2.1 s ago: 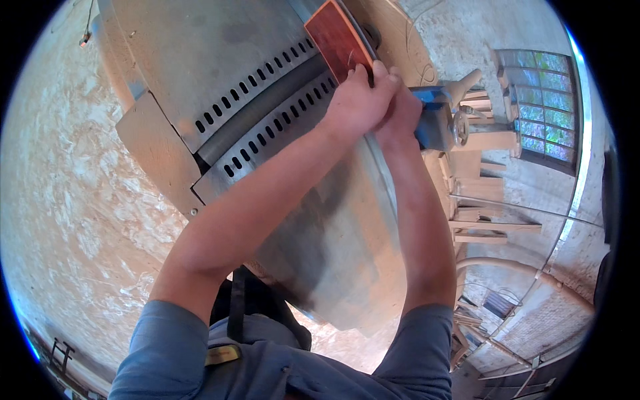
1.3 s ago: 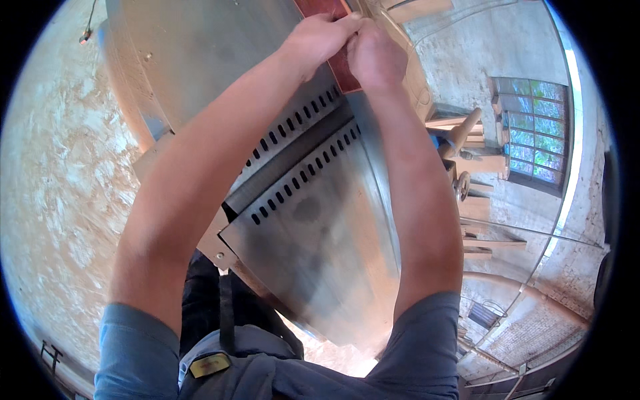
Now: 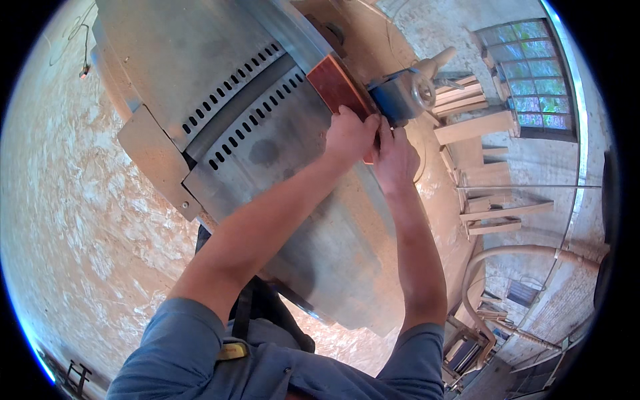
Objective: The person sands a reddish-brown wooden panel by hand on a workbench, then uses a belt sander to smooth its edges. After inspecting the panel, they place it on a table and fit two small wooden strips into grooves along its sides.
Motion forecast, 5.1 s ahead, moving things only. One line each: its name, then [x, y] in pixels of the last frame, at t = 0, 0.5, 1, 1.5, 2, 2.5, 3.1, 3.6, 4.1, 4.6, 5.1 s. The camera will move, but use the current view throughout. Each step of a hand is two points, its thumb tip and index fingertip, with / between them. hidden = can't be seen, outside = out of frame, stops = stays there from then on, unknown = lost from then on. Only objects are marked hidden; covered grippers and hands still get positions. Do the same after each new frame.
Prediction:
glossy reddish-brown wooden panel: [348, 103] [338, 88] [311, 49] [288, 26] [248, 5] [100, 261] [131, 268] [120, 307] outside outside outside
left hand: [374, 115]/[352, 121] [364, 102]/[338, 101] [333, 50]/[318, 65] [305, 17]/[297, 25] outside/[214, 2] [100, 273]/[103, 270] [129, 281]/[133, 279] [123, 319]/[123, 311] outside outside outside
right hand: [373, 139]/[384, 122] [362, 125]/[372, 100] [333, 71]/[337, 58] [300, 31]/[310, 23] outside/[274, 5] [179, 242]/[181, 247] [239, 188]/[233, 189] [203, 199]/[209, 207] [172, 394]/[176, 392] outside outside

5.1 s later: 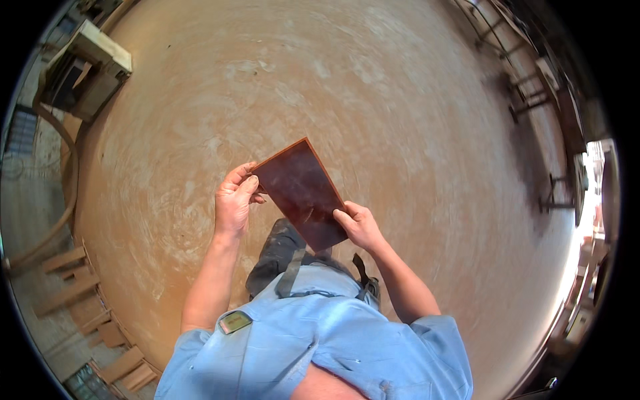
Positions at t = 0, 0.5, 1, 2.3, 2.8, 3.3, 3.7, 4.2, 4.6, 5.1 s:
glossy reddish-brown wooden panel: [302, 195] [351, 167] [240, 28] outside outside outside outside outside outside outside
left hand: [255, 177]/[256, 164] [314, 149]/[311, 129] [199, 41]/[199, 39] outside outside outside outside outside outside outside
right hand: [336, 213]/[334, 213] [386, 169]/[388, 170] outside outside outside outside outside outside outside outside

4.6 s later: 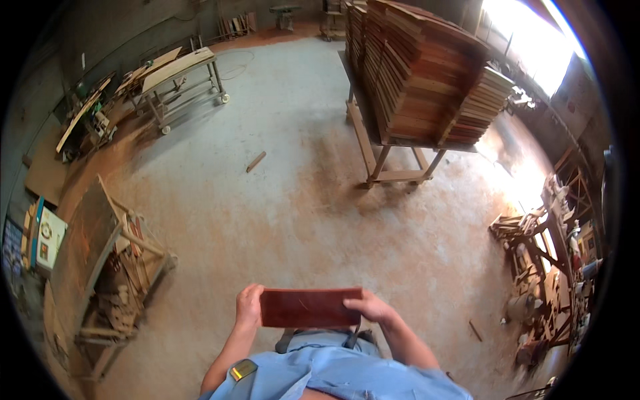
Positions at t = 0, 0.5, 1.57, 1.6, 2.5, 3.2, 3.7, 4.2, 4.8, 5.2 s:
glossy reddish-brown wooden panel: [310, 307] [276, 136] [301, 43] [305, 42] [357, 34] [413, 44] [428, 51] stops
left hand: [260, 286]/[264, 289] [243, 135]/[247, 136] [288, 39]/[289, 39] [290, 37]/[292, 38] [348, 29]/[351, 30] [400, 33]/[401, 36] [424, 40]/[423, 42] [429, 45]/[428, 47] stops
right hand: [346, 303]/[338, 295] [295, 127]/[291, 130] [312, 45]/[310, 48] [315, 44]/[312, 47] [363, 36]/[363, 39] [413, 44]/[414, 46] [427, 49]/[428, 51] stops

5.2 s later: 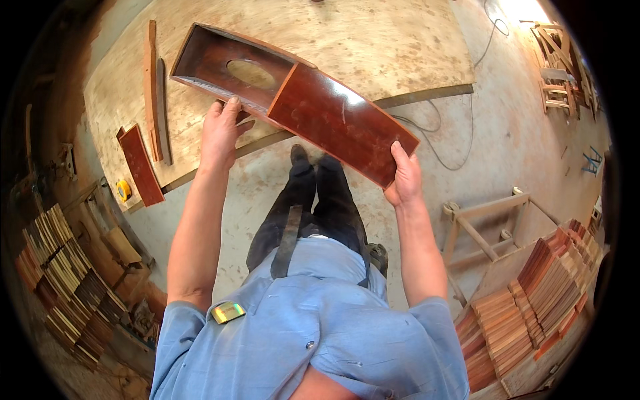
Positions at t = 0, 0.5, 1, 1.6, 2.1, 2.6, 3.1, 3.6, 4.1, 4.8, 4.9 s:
glossy reddish-brown wooden panel: [343, 121] [321, 108] [273, 83] [262, 79] [250, 73] stops
left hand: [235, 98]/[242, 98] [193, 46]/[186, 42] [185, 47]/[186, 44] [186, 45]/[192, 42] [184, 46]/[196, 48] [193, 50]/[200, 42] [196, 49]/[203, 43] [175, 38]/[195, 39] [199, 36]/[206, 32] stops
right hand: [396, 143]/[388, 129] [374, 127]/[366, 115] [322, 94]/[317, 85] [320, 106]/[329, 124] [301, 109]/[313, 128] [306, 109]/[318, 129] [304, 110]/[316, 129] [309, 106]/[317, 127] [308, 100]/[321, 117] [301, 107]/[309, 117] [300, 110]/[305, 115]

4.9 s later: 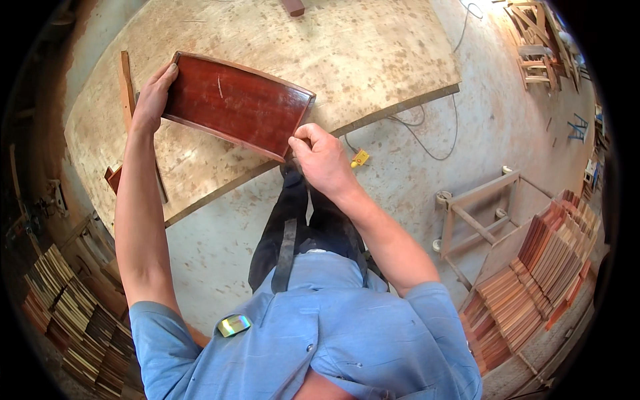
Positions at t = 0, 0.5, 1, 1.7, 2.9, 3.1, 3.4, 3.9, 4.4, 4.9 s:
glossy reddish-brown wooden panel: [239, 105] [240, 100] [244, 98] [236, 96] [231, 93] [223, 98] [223, 98] [230, 111] stops
dark wooden tissue box with oval slot: [239, 106] [240, 101] [244, 99] [237, 97] [231, 93] [223, 98] [223, 98] [231, 112] stops
left hand: [173, 65]/[181, 60] [174, 63]/[183, 58] [176, 58]/[173, 55] [186, 98]/[169, 101] [164, 63]/[153, 58] [209, 163]/[221, 170] [246, 161]/[256, 161] [217, 166]/[226, 173] [212, 163]/[221, 170] [213, 162]/[221, 170]
right hand: [293, 139]/[298, 142] [319, 182]/[319, 181] [333, 188]/[333, 189] [306, 122]/[303, 131] [310, 157]/[309, 167] [326, 112]/[326, 116] [223, 33]/[224, 10] [248, 30]/[265, 28] [243, 27]/[248, 27] [245, 26]/[249, 26]

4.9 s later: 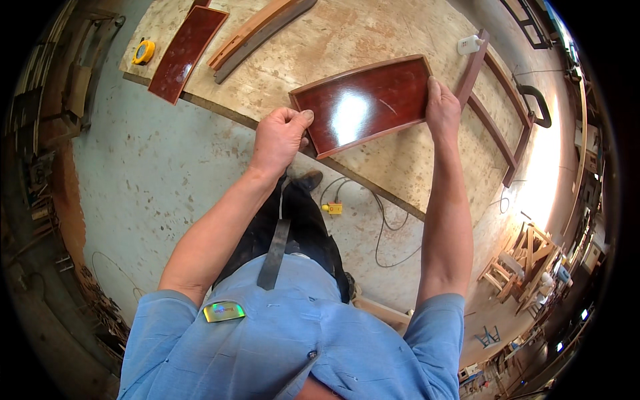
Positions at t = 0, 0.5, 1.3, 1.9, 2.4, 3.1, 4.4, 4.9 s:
left hand: [310, 113]/[305, 123] [306, 113]/[302, 125] [309, 107]/[298, 121] [311, 108]/[304, 120] [311, 110]/[304, 119] [310, 108]/[302, 120] [290, 127]/[284, 141] [266, 164]/[261, 170]
right hand: [433, 79]/[429, 78] [432, 79]/[427, 79] [431, 69]/[424, 75] [434, 71]/[429, 73] [435, 72]/[431, 73] [434, 71]/[430, 74] [448, 157]/[438, 155] [320, 278]/[316, 277]

